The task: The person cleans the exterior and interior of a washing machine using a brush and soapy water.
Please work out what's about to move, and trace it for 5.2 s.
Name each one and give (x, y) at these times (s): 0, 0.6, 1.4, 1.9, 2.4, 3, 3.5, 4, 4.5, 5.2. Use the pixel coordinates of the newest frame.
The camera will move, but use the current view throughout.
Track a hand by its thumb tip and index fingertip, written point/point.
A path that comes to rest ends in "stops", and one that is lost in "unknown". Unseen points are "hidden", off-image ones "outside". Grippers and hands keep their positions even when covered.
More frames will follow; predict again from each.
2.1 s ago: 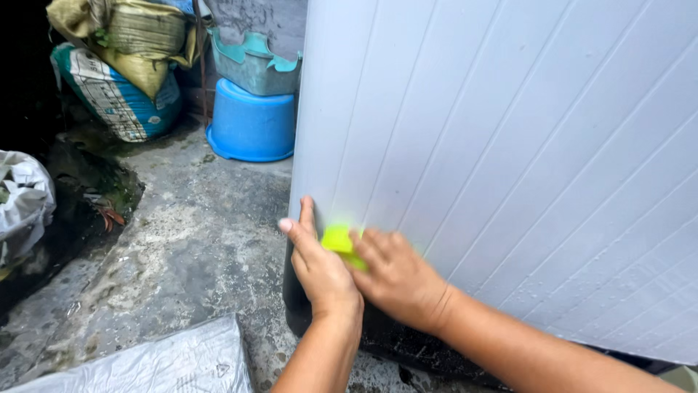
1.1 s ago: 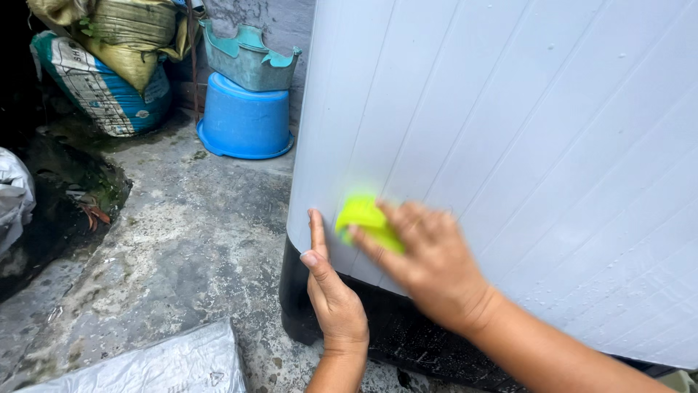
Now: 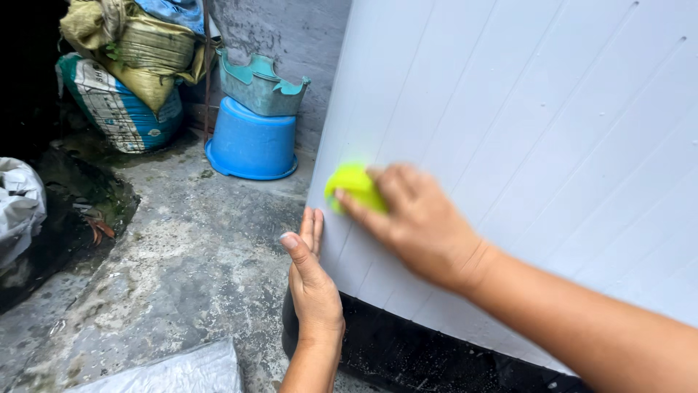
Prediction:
neon yellow-green scrub brush: (360, 190) (350, 191) (419, 18) (396, 98) (353, 196) (349, 171) (383, 87) (497, 6) (484, 26) (542, 3)
left hand: (284, 239)/(308, 211) (286, 222)/(310, 199) (383, 197)/(320, 168) (295, 171)/(317, 168) (283, 138)/(313, 160) (278, 132)/(307, 133) (290, 129)/(323, 115) (319, 133)/(329, 114) stops
right hand: (381, 217)/(340, 189) (372, 216)/(331, 193) (432, 64)/(388, 22) (430, 130)/(376, 98) (371, 232)/(340, 198) (370, 201)/(330, 168) (409, 126)/(365, 90) (497, 53)/(466, 2) (488, 75)/(459, 28) (529, 52)/outside

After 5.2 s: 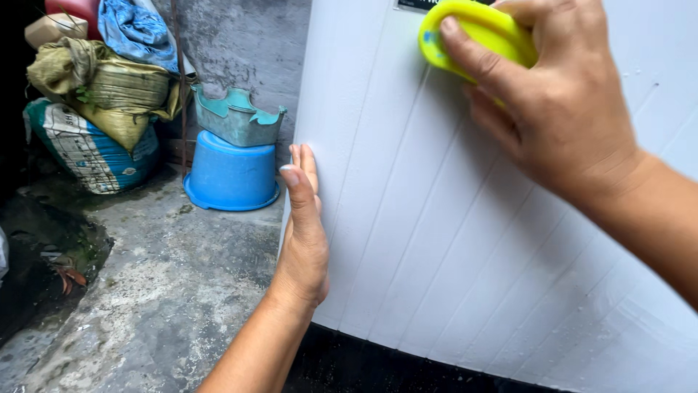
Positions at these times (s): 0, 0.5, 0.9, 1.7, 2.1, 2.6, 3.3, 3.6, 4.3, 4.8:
neon yellow-green scrub brush: (480, 44) (415, 254) (405, 301) (410, 284) (513, 124) (475, 207) (537, 219) (481, 279) (503, 325) (530, 240)
left hand: (283, 178)/(302, 149) (312, 189)/(306, 144) (311, 186)/(306, 146) (308, 186)/(304, 146) (323, 187)/(308, 145) (318, 184)/(311, 146) (354, 194)/(306, 142) (468, 202)/(438, 127) (483, 209)/(483, 132) (484, 171)/(492, 94)
right hand: (476, 86)/(448, 40) (439, 273)/(398, 261) (423, 309)/(381, 295) (425, 306)/(388, 290) (502, 168)/(478, 136) (487, 225)/(447, 220) (534, 245)/(513, 226) (487, 299)/(461, 285) (524, 338)/(483, 327) (539, 265)/(508, 244)

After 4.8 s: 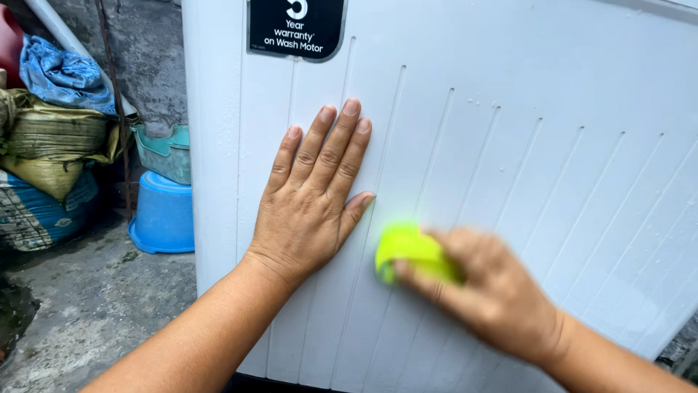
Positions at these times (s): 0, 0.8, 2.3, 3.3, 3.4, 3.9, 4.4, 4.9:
neon yellow-green scrub brush: (417, 257) outside (640, 194) (508, 150) (520, 78) outside (410, 54) (410, 86)
left hand: (374, 195)/(367, 125) (419, 156)/(410, 76) (443, 138)/(432, 53) (466, 156)/(511, 65) (474, 107)/(525, 2) (371, 47)/outside (378, 82)/outside (373, 103)/(415, 22)
right hand: (430, 279)/(394, 264) (666, 81)/outside (604, 199)/(667, 166) (599, 221)/(624, 206) (591, 218)/(615, 203) (484, 166)/(561, 112) (473, 6)/outside outside

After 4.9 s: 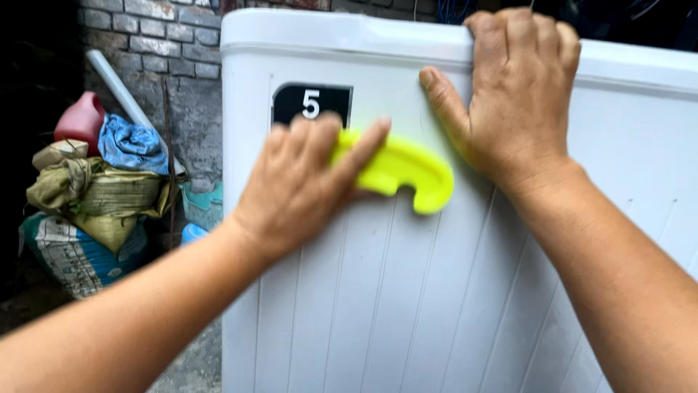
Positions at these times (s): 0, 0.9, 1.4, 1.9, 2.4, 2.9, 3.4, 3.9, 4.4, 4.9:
neon yellow-green scrub brush: (390, 167) (317, 110) (331, 122) (350, 177) (322, 166) (302, 177) (362, 198) (381, 186) (424, 163) (467, 163)
left hand: (363, 180)/(386, 121) (285, 125)/(304, 65) (306, 147)/(317, 77) (316, 186)/(339, 129) (297, 184)/(304, 122) (284, 201)/(281, 139) (323, 210)/(350, 158) (343, 193)/(381, 147) (385, 168)/(426, 117) (424, 162)/(476, 115)
right hand: (421, 75)/(473, 21) (397, 128)/(392, 57) (390, 112)/(424, 17) (413, 83)/(422, 16) (419, 79)/(427, 17) (416, 78)/(425, 21) (419, 77)/(423, 18) (438, 90)/(419, 22) (468, 99)/(472, 23) (474, 93)/(467, 35)

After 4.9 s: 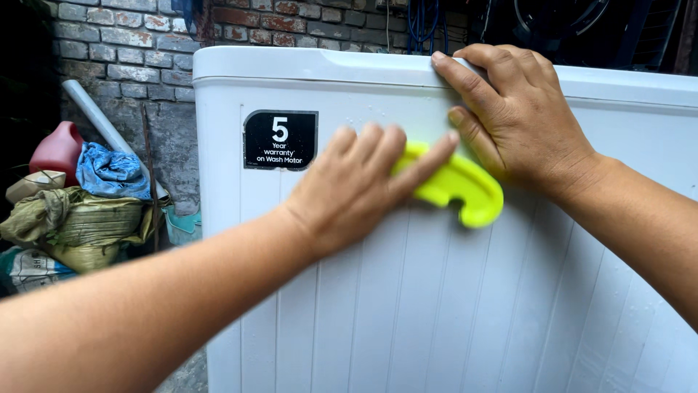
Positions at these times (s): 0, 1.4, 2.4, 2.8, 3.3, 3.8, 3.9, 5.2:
neon yellow-green scrub brush: (447, 181) (463, 387) (412, 309) (414, 253) (435, 195) (442, 146) (451, 156) (439, 51)
left hand: (406, 181)/(452, 135) outside/(476, 369) (394, 314)/(427, 272) (395, 268)/(391, 182) (406, 231)/(390, 124) (396, 142)/(381, 110) (396, 131)/(383, 109) (355, 134)/(383, 126)
right hand: (449, 114)/(439, 61) outside/(466, 346) (428, 340)/(427, 283) (418, 282)/(398, 252) (444, 224)/(423, 185) (468, 155)/(421, 104) (474, 162)/(434, 109) (440, 59)/(412, 53)

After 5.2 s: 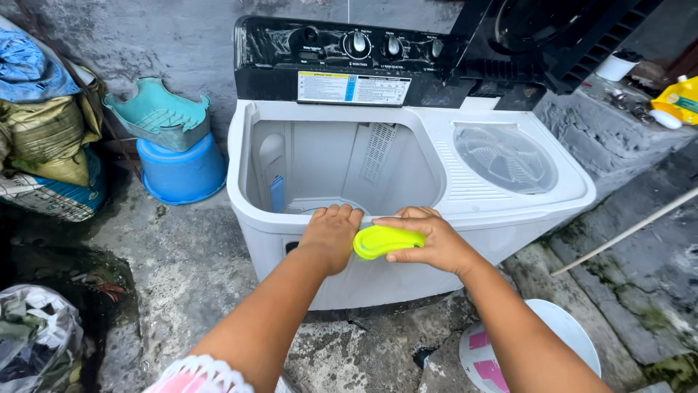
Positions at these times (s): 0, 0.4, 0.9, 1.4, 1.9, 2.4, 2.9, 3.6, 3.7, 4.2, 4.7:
neon yellow-green scrub brush: (389, 241) (389, 236) (390, 231) (420, 273) outside outside outside outside outside outside outside
left hand: (343, 241)/(356, 219) (345, 242)/(359, 216) (349, 234)/(360, 212) (360, 239)/(369, 204) outside/(524, 381) outside outside outside outside outside outside
right hand: (388, 261)/(377, 224) (390, 255)/(376, 219) (388, 252)/(377, 216) (418, 297)/(418, 253) outside outside outside outside outside outside outside

